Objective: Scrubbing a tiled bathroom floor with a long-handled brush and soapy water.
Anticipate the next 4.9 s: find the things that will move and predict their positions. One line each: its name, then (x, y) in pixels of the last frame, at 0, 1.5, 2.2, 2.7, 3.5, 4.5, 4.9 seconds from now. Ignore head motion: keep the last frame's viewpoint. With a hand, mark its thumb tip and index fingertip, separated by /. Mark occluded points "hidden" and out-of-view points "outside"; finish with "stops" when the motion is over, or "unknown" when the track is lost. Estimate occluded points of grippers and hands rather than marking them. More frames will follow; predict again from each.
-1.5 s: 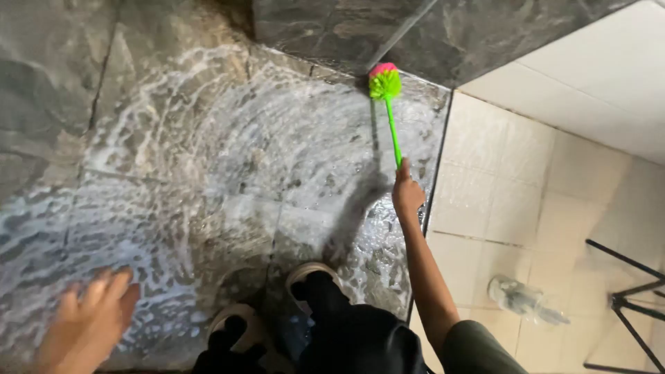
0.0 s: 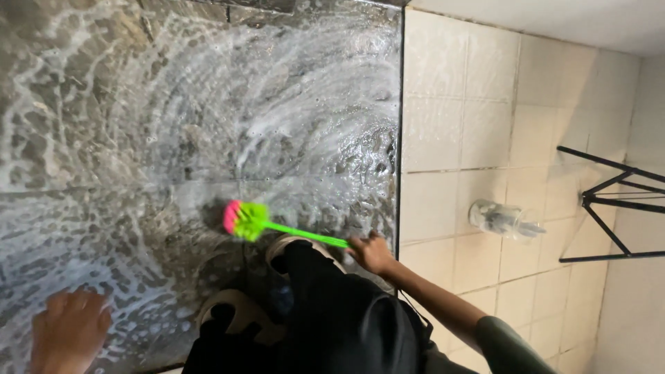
green and pink long-handled brush: (279, 228) (401, 189) (381, 123) (75, 183) outside outside outside
left hand: (104, 313)/(101, 300) (111, 311)/(107, 305) (95, 323)/(90, 309) (131, 235)/(127, 253) outside outside outside
right hand: (346, 251)/(350, 241) (403, 248)/(403, 253) (384, 170)/(378, 183) (174, 215)/(183, 218) (200, 223)/(195, 219) (193, 231)/(189, 229) (122, 197)/(109, 183)

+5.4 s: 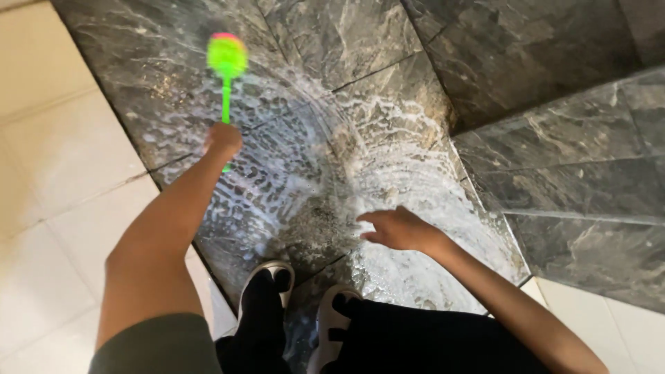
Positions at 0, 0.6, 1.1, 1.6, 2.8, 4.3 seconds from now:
green and pink long-handled brush: (226, 90) (286, 141) (290, 163) (276, 160) (203, 125) (195, 147)
left hand: (244, 146)/(235, 147) (265, 174)/(255, 177) (252, 180)/(241, 186) (225, 181)/(213, 185) (198, 165)/(188, 177) (162, 184)/(142, 188)
right hand: (364, 239)/(359, 220) (362, 223)/(357, 209) (370, 212)/(366, 196) (366, 226)/(359, 209) (358, 222)/(351, 210) (360, 219)/(354, 208)

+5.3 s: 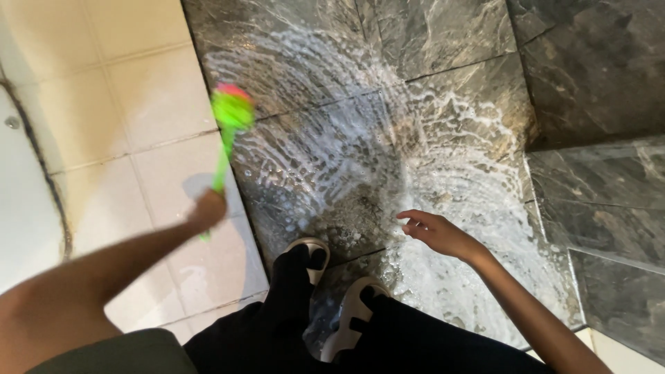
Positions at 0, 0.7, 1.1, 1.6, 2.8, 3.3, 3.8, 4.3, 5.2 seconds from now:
green and pink long-handled brush: (226, 149) (252, 186) (304, 190) (333, 163) (538, 226) (573, 243) (594, 252) (589, 244) (554, 253)
left hand: (224, 188)/(218, 203) (220, 216)/(204, 223) (250, 209)/(239, 206) (297, 186)/(287, 178) (348, 231)/(344, 239) (314, 227)/(310, 233) (299, 229)/(297, 231) (299, 228)/(298, 226) (283, 216)/(278, 217)
right hand: (404, 227)/(398, 218) (404, 227)/(395, 217) (400, 227)/(391, 218) (396, 235)/(389, 226) (538, 240)/(516, 247) (620, 297)/(579, 298) (602, 273)/(572, 280) (594, 291)/(564, 296) (542, 257)/(519, 264)

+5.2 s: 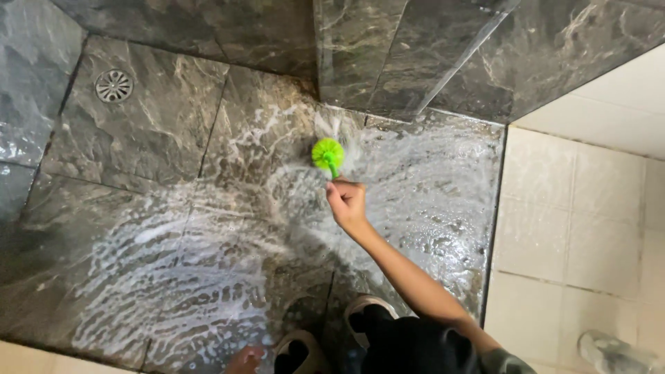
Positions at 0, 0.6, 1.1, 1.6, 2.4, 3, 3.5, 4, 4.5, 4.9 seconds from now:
green and pink long-handled brush: (332, 168) (333, 162) (356, 155) (370, 179) (391, 165) (409, 172) (465, 146) (444, 155) (463, 170) (381, 173)
left hand: (260, 345)/(267, 345) (261, 364)/(264, 356) (257, 359)/(263, 358) (257, 362)/(262, 352) (255, 351)/(257, 354) (258, 354)/(259, 351) (254, 360)/(260, 357) (262, 358)/(266, 353) (280, 353)/(281, 347) (329, 357)/(331, 355)
right hand: (329, 183)/(335, 199) (309, 191)/(318, 205) (337, 179)/(342, 193) (356, 189)/(362, 207) (372, 188)/(373, 203) (395, 190)/(394, 205) (437, 167)/(435, 180) (489, 181)/(478, 200) (498, 185)/(486, 204) (387, 208)/(391, 220)

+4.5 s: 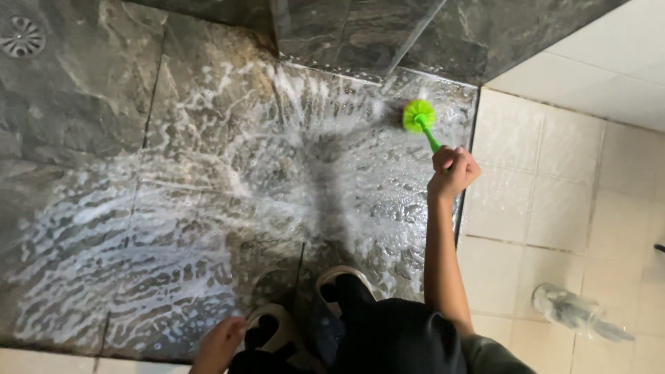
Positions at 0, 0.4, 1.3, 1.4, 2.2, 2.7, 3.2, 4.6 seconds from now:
green and pink long-handled brush: (427, 132) (340, 136) (264, 106) (268, 129) (224, 78) (202, 100) (196, 94) (132, 83)
left hand: (243, 326)/(243, 321) (290, 333)/(291, 331) (187, 367)/(189, 359) (178, 352)/(181, 347) (198, 202)/(200, 208) (200, 141)/(204, 142) (186, 135)/(186, 144) (141, 133)/(145, 143)
right hand: (461, 148)/(448, 168) (347, 176)/(352, 188) (270, 158)/(279, 174) (271, 171)/(284, 191) (259, 106)/(268, 129) (191, 128)/(189, 141) (228, 162)/(223, 175) (130, 214)/(131, 221)

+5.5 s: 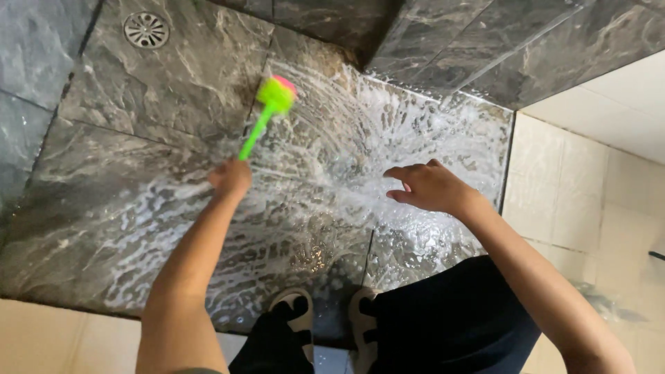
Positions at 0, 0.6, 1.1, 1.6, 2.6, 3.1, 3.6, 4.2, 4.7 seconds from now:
green and pink long-handled brush: (262, 122) (240, 143) (247, 152) (190, 147) (185, 155) (204, 147) (225, 136) (245, 141) (260, 154)
left hand: (249, 163)/(242, 168) (240, 188)/(234, 199) (239, 193)/(229, 203) (213, 200)/(206, 207) (190, 216)/(188, 216) (191, 197)/(181, 197) (208, 184)/(202, 187) (205, 188)/(202, 186) (223, 201)/(222, 202)
right hand: (391, 198)/(387, 179) (400, 195)/(393, 174) (407, 193)/(398, 173) (411, 190)/(401, 171) (412, 188)/(396, 170) (409, 191)/(396, 173) stops

